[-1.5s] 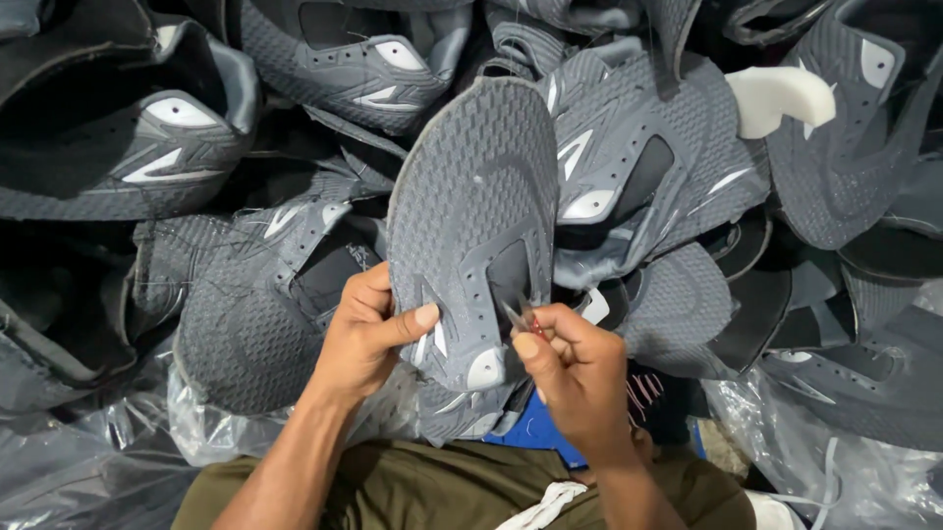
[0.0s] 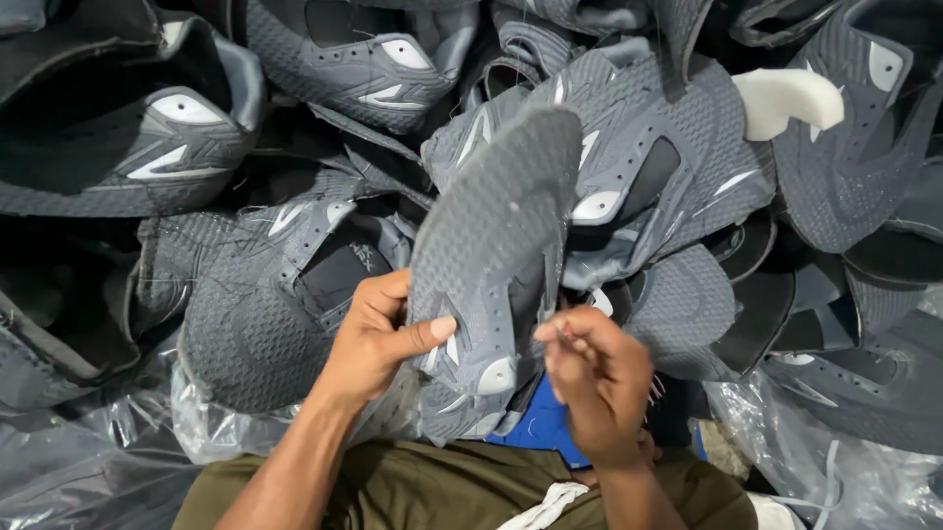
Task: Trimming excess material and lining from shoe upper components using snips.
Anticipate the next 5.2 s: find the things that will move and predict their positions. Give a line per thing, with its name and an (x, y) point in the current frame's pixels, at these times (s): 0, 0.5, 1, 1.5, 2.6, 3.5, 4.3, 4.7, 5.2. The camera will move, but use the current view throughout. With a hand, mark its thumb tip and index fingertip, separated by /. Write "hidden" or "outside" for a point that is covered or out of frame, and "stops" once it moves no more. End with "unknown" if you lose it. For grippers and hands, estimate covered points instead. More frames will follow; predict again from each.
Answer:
gray textured shoe upper: (494, 250) (516, 292) (417, 220) (449, 229) (456, 244) (466, 256) (451, 238) (469, 257) (470, 261)
red-handled thread snips: (564, 327) (590, 323) (591, 323) (606, 299) (480, 335) (483, 328) stops
left hand: (453, 331)/(462, 295) (475, 365)/(477, 348) (350, 316)/(371, 277) (395, 322)/(421, 283) (403, 298)/(426, 301) (414, 303)/(443, 303) (398, 290)/(427, 289) (419, 306)/(444, 305) (418, 309)/(445, 310)
right hand: (557, 353)/(548, 338) (552, 329)/(563, 338) (522, 352)/(557, 283) (543, 344)/(560, 264) (482, 347)/(463, 352) (490, 335)/(468, 354) (493, 337)/(480, 359) (491, 335)/(474, 358) (490, 333)/(489, 369)

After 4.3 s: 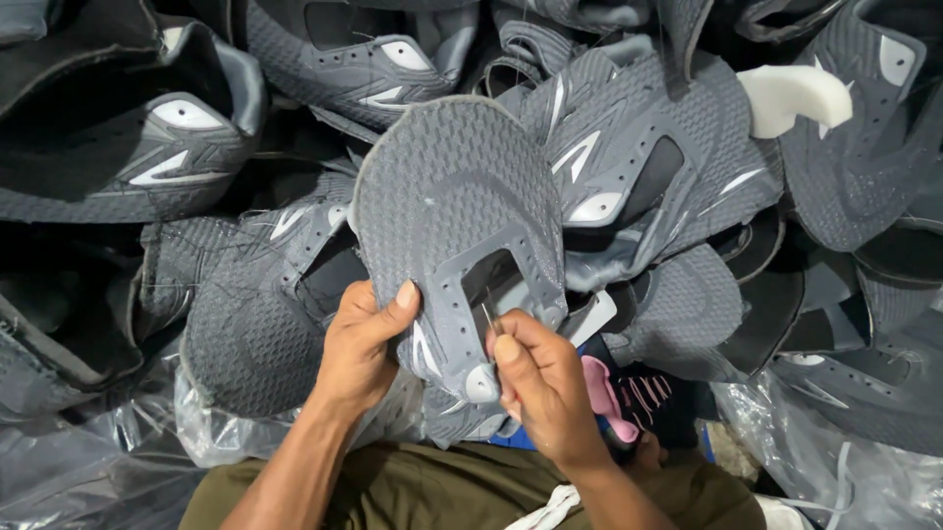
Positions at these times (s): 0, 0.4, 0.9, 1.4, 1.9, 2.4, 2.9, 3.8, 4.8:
gray textured shoe upper: (464, 238) (482, 258) (483, 262) (483, 259) (472, 247) (482, 257) (454, 231) (406, 202) (457, 248)
red-handled thread snips: (492, 327) (498, 328) (497, 326) (501, 325) (497, 329) (501, 325) (586, 339) (521, 345) (590, 297)
left hand: (410, 291)/(440, 291) (432, 307)/(457, 307) (431, 310)/(458, 311) (432, 303)/(460, 303) (422, 296)/(451, 299) (434, 307)/(461, 305) (398, 282)/(428, 279) (351, 266)/(386, 257) (421, 304)/(430, 272)
right hand: (506, 339)/(493, 361) (504, 337)/(487, 360) (504, 336)/(502, 371) (512, 339)/(507, 375) (504, 338)/(491, 363) (506, 335)/(503, 367) (596, 344)/(562, 354) (516, 355)/(512, 354) (559, 307)/(560, 275)

